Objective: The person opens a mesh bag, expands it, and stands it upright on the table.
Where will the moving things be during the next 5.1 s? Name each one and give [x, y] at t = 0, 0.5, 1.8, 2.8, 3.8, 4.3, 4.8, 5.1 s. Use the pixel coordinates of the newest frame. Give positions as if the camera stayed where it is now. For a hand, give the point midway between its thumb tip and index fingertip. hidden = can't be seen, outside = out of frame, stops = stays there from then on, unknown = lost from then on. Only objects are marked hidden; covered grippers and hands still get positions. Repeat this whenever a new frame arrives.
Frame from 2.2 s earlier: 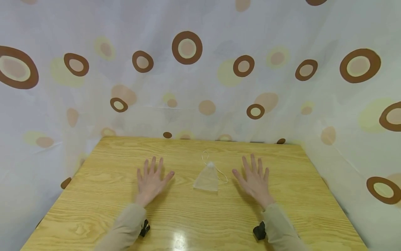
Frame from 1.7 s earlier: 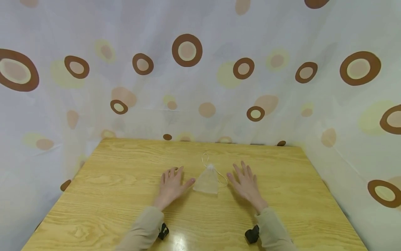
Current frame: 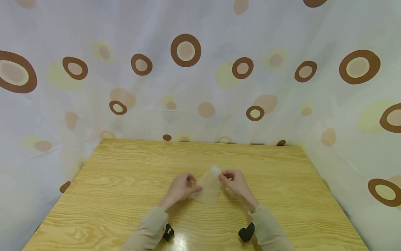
translucent white mesh drawstring bag: [209, 187] [207, 191] [209, 191] [209, 193] [207, 198] [207, 198] [203, 203] [203, 199]
left hand: [203, 182] [205, 166] [210, 173] [206, 175] [208, 178] [207, 177] [206, 176] [204, 173]
right hand: [223, 175] [219, 177] [216, 173] [218, 175] [215, 177] [214, 178] [215, 178] [213, 174]

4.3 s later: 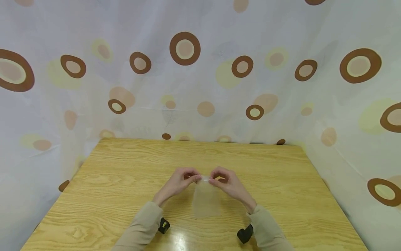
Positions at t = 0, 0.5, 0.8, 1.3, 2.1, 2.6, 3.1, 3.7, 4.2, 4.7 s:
translucent white mesh drawstring bag: [206, 197] [202, 202] [202, 199] [204, 200] [204, 199] [204, 202] [200, 199] [198, 201] [202, 206] [201, 204]

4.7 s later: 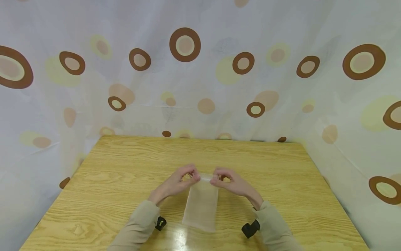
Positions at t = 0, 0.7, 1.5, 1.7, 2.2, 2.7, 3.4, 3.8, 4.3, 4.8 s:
translucent white mesh drawstring bag: [202, 202] [205, 200] [205, 200] [206, 197] [207, 183] [207, 175] [203, 179] [204, 176] [207, 182] [207, 182]
left hand: [204, 178] [202, 183] [201, 182] [202, 180] [200, 173] [196, 168] [200, 164] [201, 168] [205, 172] [206, 171]
right hand: [218, 181] [218, 183] [218, 181] [217, 179] [219, 167] [220, 179] [220, 177] [221, 178] [219, 168] [217, 170]

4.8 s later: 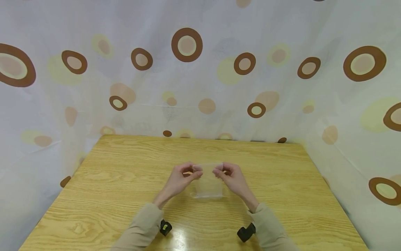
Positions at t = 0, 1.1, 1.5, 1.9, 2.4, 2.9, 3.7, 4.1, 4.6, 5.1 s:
translucent white mesh drawstring bag: [208, 181] [208, 188] [207, 190] [209, 186] [211, 186] [209, 186] [203, 187] [204, 187] [202, 182] [209, 183]

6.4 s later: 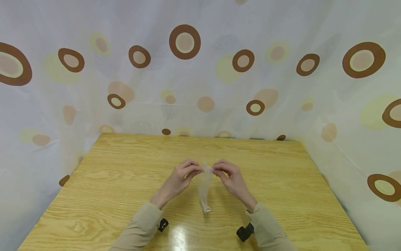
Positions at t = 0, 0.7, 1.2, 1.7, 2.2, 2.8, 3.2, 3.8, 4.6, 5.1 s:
translucent white mesh drawstring bag: [205, 187] [211, 187] [200, 188] [213, 189] [205, 189] [211, 190] [204, 191] [201, 192] [203, 192] [211, 194]

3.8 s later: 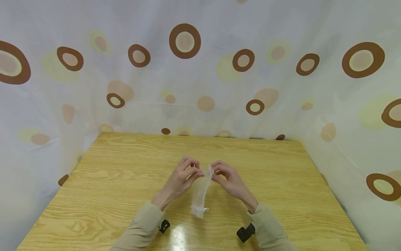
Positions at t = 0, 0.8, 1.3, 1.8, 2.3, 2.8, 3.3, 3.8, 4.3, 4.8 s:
translucent white mesh drawstring bag: [201, 192] [203, 192] [211, 193] [213, 191] [205, 190] [202, 190] [207, 186] [207, 184] [208, 186] [208, 190]
left hand: [207, 174] [207, 174] [211, 177] [212, 180] [209, 176] [207, 176] [209, 176] [207, 174] [207, 178] [208, 177]
right hand: [214, 174] [217, 172] [220, 173] [221, 172] [217, 165] [214, 168] [218, 168] [219, 168] [219, 173] [218, 175]

